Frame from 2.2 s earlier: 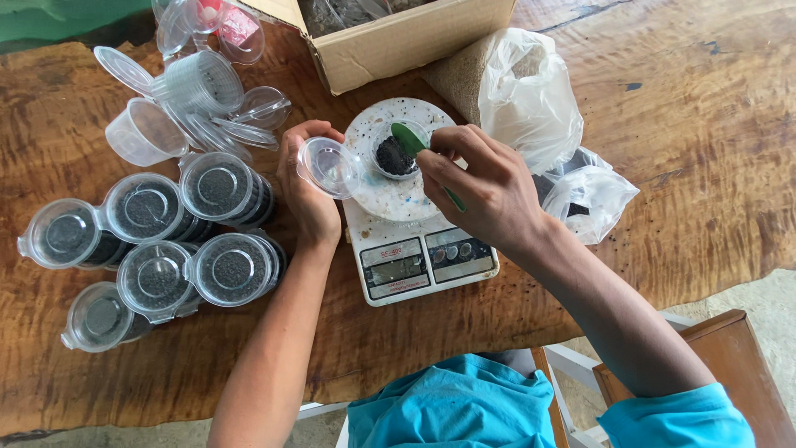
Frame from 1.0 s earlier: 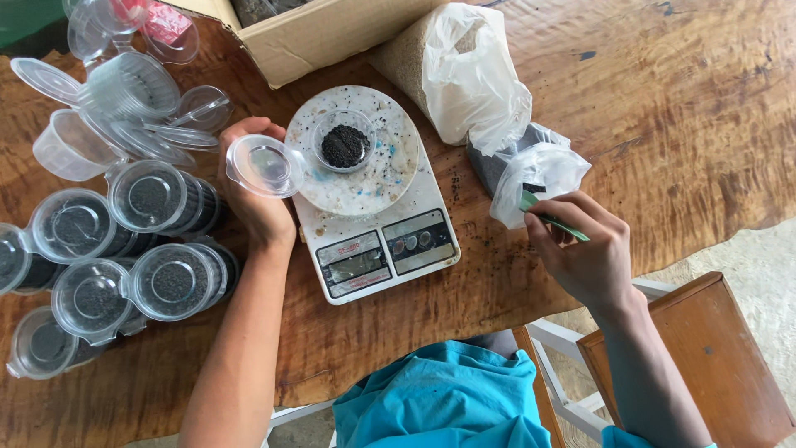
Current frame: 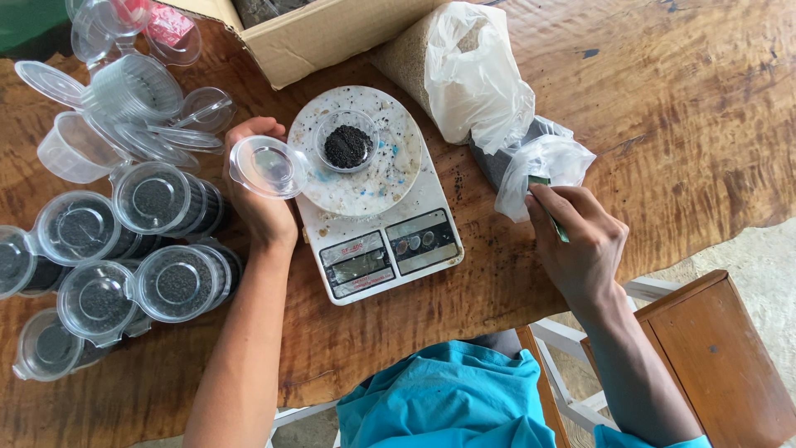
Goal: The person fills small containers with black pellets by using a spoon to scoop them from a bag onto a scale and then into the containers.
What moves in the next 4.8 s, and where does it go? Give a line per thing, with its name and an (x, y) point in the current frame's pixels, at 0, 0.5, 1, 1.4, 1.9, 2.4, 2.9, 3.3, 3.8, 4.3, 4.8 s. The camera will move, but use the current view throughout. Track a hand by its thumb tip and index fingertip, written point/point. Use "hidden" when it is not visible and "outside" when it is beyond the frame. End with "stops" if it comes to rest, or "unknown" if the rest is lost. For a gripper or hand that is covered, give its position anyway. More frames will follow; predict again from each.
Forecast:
green plastic spoon: (549, 209) (558, 222) (544, 242) (431, 189) (374, 155) (653, 105) (620, 182) (531, 231) (512, 218) (511, 215) (522, 208)
left hand: (234, 138)/(270, 126) (231, 139)/(268, 127) (250, 148)/(272, 129) (242, 145)/(270, 128) (229, 140)/(269, 129) (249, 147)/(271, 128) (259, 145)/(276, 128) (240, 135)/(275, 124) stops
right hand: (531, 194)/(529, 189) (544, 215)/(542, 210) (523, 236)/(526, 230) (414, 192)/(413, 184) (373, 150)/(360, 148) (629, 116)/(611, 104) (608, 190)/(599, 174) (514, 232)/(507, 226) (504, 220)/(492, 211) (497, 211)/(490, 206) (509, 191)/(507, 181)

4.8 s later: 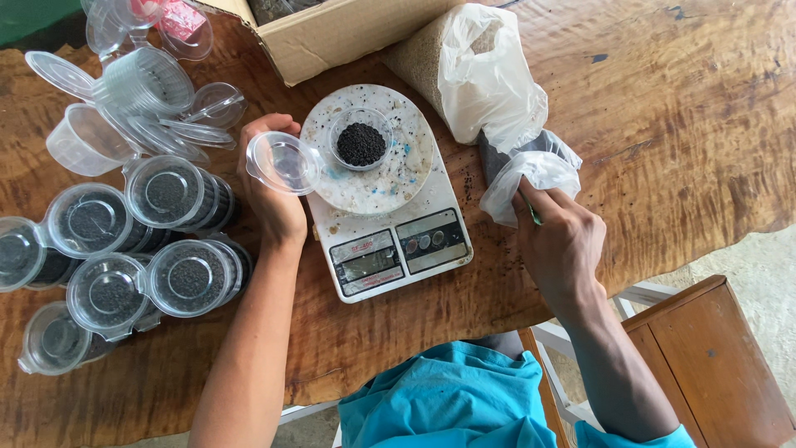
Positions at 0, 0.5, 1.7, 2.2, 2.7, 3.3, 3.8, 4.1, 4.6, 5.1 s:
green plastic spoon: (531, 209) (540, 219) (440, 189) (384, 150) (446, 176) (552, 231) (542, 203) (543, 209) (547, 222) (556, 244)
right hand: (519, 192)/(517, 183) (528, 210)/(523, 196) (431, 192)/(420, 183) (400, 156)/(368, 150) (442, 179)/(423, 171) (536, 229)/(533, 228) (536, 193)/(534, 189) (534, 197)/(530, 191) (534, 216)/(529, 205) (543, 241)/(538, 234)

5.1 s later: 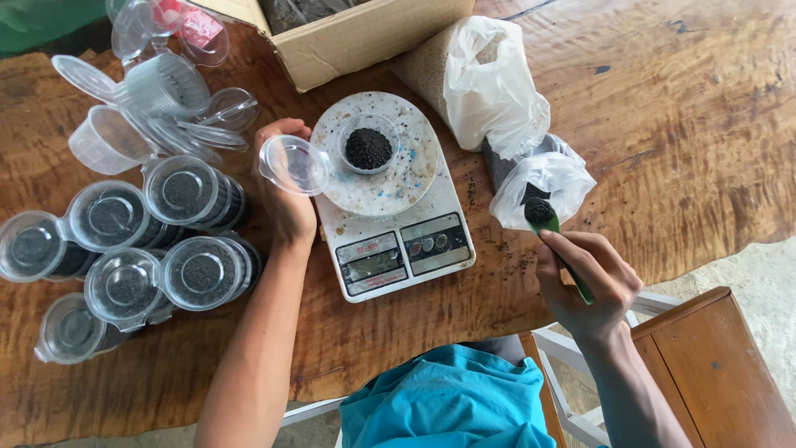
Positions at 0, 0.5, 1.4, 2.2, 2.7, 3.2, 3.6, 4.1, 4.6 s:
green plastic spoon: (557, 248) (470, 191) (454, 175) (558, 208) (557, 208) (561, 223) (565, 252) (442, 196) (381, 167)
left hand: (267, 137)/(298, 127) (265, 135)/(296, 125) (265, 135)/(297, 124) (283, 142)/(306, 129) stops
right hand: (545, 244)/(540, 237) (451, 187)/(445, 182) (450, 175)/(431, 169) (544, 202)/(539, 203) (547, 192)/(547, 200) (551, 218)/(547, 207) (549, 249)/(547, 243) (431, 196)/(423, 191) (396, 166)/(364, 160)

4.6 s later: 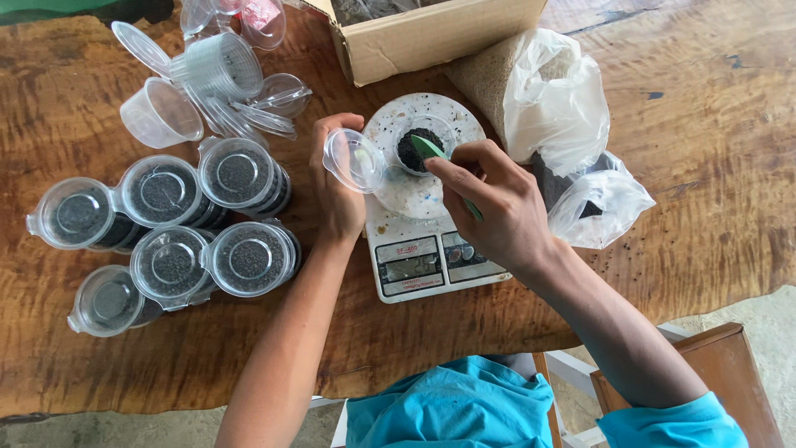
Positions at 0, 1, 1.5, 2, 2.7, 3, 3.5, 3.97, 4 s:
green plastic spoon: (445, 173) (640, 258) (607, 228) (605, 236) (620, 255) (619, 278) (529, 207) (459, 160) (457, 160)
right hand: (458, 173)/(430, 164) (623, 250)/(619, 250) (598, 215)/(597, 221) (598, 215)/(594, 217) (606, 250)/(607, 241) (600, 269)/(601, 264) (512, 202)/(508, 196) (455, 160)/(444, 153) (456, 159)/(443, 154)

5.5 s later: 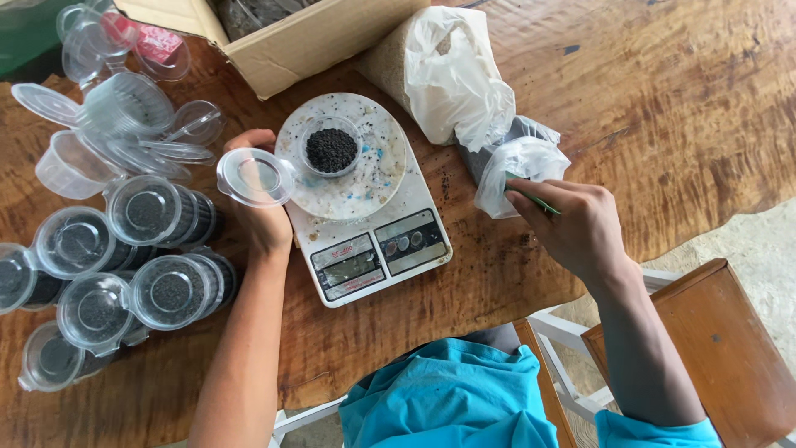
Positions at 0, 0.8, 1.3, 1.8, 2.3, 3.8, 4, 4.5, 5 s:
green plastic spoon: (530, 195) (536, 193) (534, 205) (546, 216) (451, 196) (564, 208) (540, 201) (533, 192) (531, 192)
right hand: (518, 191)/(510, 184) (522, 170)/(532, 189) (519, 181)/(517, 178) (533, 212)/(528, 204) (437, 197)/(430, 187) (546, 208)/(540, 205) (519, 197)/(511, 194) (517, 187)/(507, 176) (519, 187)/(510, 175)

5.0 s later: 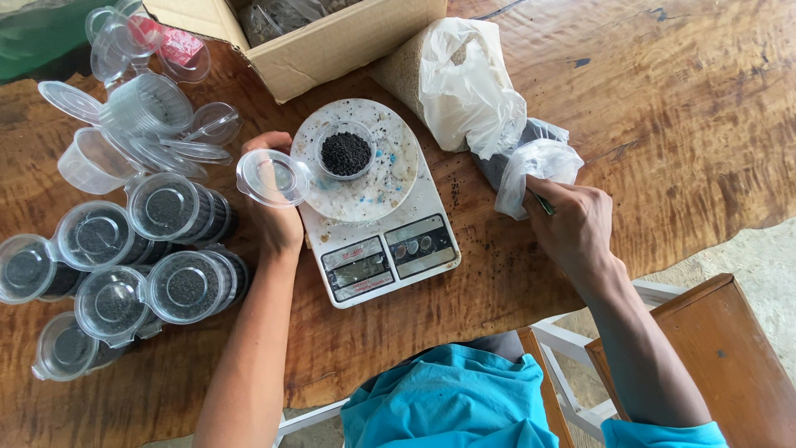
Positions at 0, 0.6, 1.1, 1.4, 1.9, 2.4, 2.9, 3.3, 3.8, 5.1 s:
green plastic spoon: (541, 200) (548, 208) (558, 218) (555, 234) (418, 180) (366, 157) (394, 170) (590, 195) (558, 204) (551, 207)
right hand: (528, 194)/(520, 183) (531, 200)/(526, 190) (545, 216)/(538, 206) (540, 237)/(538, 221) (404, 182)/(393, 175) (372, 157)/(349, 152) (395, 170)/(369, 161) (567, 186)/(564, 183) (531, 198)/(532, 200) (534, 196)/(531, 186)

